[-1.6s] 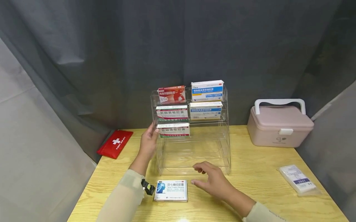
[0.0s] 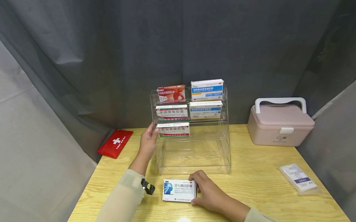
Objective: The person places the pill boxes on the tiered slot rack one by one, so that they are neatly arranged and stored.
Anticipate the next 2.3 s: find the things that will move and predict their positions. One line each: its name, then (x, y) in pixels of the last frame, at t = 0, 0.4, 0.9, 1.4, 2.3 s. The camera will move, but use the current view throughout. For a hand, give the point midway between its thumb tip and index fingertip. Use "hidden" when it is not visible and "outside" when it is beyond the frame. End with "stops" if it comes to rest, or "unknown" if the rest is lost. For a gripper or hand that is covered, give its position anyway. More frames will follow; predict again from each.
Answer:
white pill box with blue head graphic: (180, 191) (188, 186) (201, 168) (213, 119) (205, 128)
right hand: (195, 189) (204, 184) (220, 162) (234, 116) (223, 123)

